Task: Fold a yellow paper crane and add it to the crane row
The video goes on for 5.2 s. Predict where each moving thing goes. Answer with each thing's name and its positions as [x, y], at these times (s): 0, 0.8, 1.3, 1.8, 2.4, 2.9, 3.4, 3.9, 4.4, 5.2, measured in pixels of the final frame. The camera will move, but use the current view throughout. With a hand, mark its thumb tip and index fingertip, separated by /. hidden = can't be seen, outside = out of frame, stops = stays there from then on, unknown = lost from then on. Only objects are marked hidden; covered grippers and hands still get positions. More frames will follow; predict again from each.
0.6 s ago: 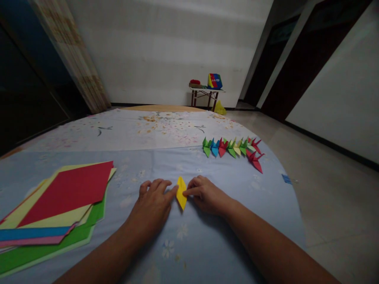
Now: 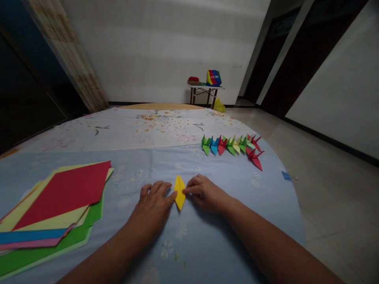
yellow paper crane: [179, 192] [180, 187] [177, 186] [180, 182] [182, 179] [181, 185] [181, 185] [180, 185] [182, 187] [182, 190]
left hand: [169, 203]/[178, 195] [171, 203]/[180, 194] [178, 196]/[181, 192] [178, 186]/[180, 185] [181, 202]/[187, 190] [183, 205]/[189, 196] [185, 212]/[189, 199] [185, 213]/[189, 197] [181, 207]/[189, 202] [177, 197]/[183, 191]
right hand: [192, 196]/[181, 195] [193, 189]/[185, 186] [187, 195]/[176, 184] [184, 178]/[184, 166] [181, 176]/[179, 160] [178, 181]/[175, 167] [183, 180]/[184, 180] [184, 182]/[182, 179] [185, 188]/[182, 184] [187, 193]/[182, 187]

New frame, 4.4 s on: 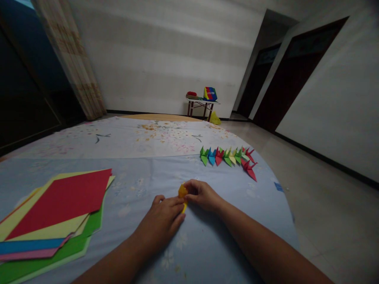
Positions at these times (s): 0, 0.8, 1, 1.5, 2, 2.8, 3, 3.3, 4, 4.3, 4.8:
left hand: [183, 216]/[190, 211] [178, 206]/[183, 201] [177, 206]/[182, 202] [177, 209]/[185, 203] [177, 213]/[188, 203] [171, 217]/[187, 206] [171, 217]/[186, 206] [171, 218]/[186, 207] [169, 220]/[188, 206] [169, 211]/[185, 193] [177, 203]/[181, 191]
right hand: [186, 198]/[182, 193] [187, 202]/[183, 196] [187, 202]/[183, 198] [188, 204]/[182, 200] [191, 206]/[183, 202] [192, 207]/[185, 202] [192, 207]/[184, 199] [192, 206]/[185, 202] [192, 207]/[186, 205] [194, 194]/[189, 188] [189, 193]/[183, 188]

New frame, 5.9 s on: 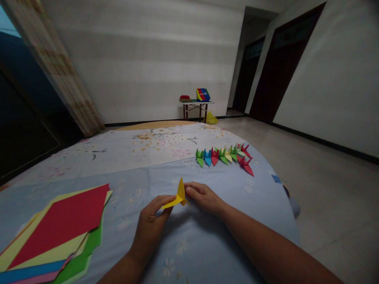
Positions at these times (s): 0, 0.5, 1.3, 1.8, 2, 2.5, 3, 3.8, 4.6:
yellow paper crane: [179, 197] [178, 199] [178, 210] [180, 217] stops
left hand: [173, 205]/[177, 199] [174, 207]/[178, 200] [180, 200]/[183, 199] [184, 205]/[187, 208] [184, 205]/[187, 209] [187, 208]/[186, 212] [188, 211]/[186, 213] [188, 207]/[184, 215] [186, 204]/[185, 212]
right hand: [186, 189]/[180, 187] [184, 194]/[179, 195] [181, 199]/[180, 206] [184, 197]/[181, 196] [185, 198]/[182, 197] [183, 203]/[184, 203] [182, 202]/[185, 204] [183, 196]/[184, 202] [182, 197]/[185, 201]

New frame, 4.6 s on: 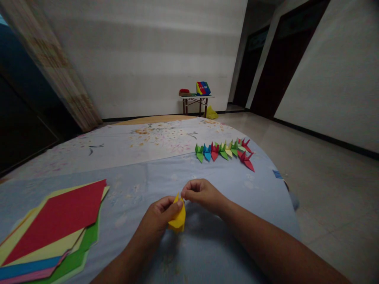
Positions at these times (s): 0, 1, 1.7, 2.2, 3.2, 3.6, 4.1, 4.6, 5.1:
yellow paper crane: [178, 215] [175, 215] [165, 209] [166, 208] [166, 211] [164, 209] stops
left hand: [184, 201]/[184, 208] [182, 199]/[183, 206] [173, 192]/[175, 200] [172, 192]/[174, 197] [174, 194]/[176, 194] [171, 191]/[173, 191] [168, 190]/[172, 190] [168, 190]/[171, 192] [167, 190]/[170, 189]
right hand: [180, 194]/[183, 198] [182, 196]/[180, 195] [173, 190]/[170, 190] [173, 190]/[170, 188] [176, 192]/[173, 190] [174, 190]/[172, 189] [172, 189]/[170, 191] [172, 190]/[170, 192] [171, 190]/[168, 188]

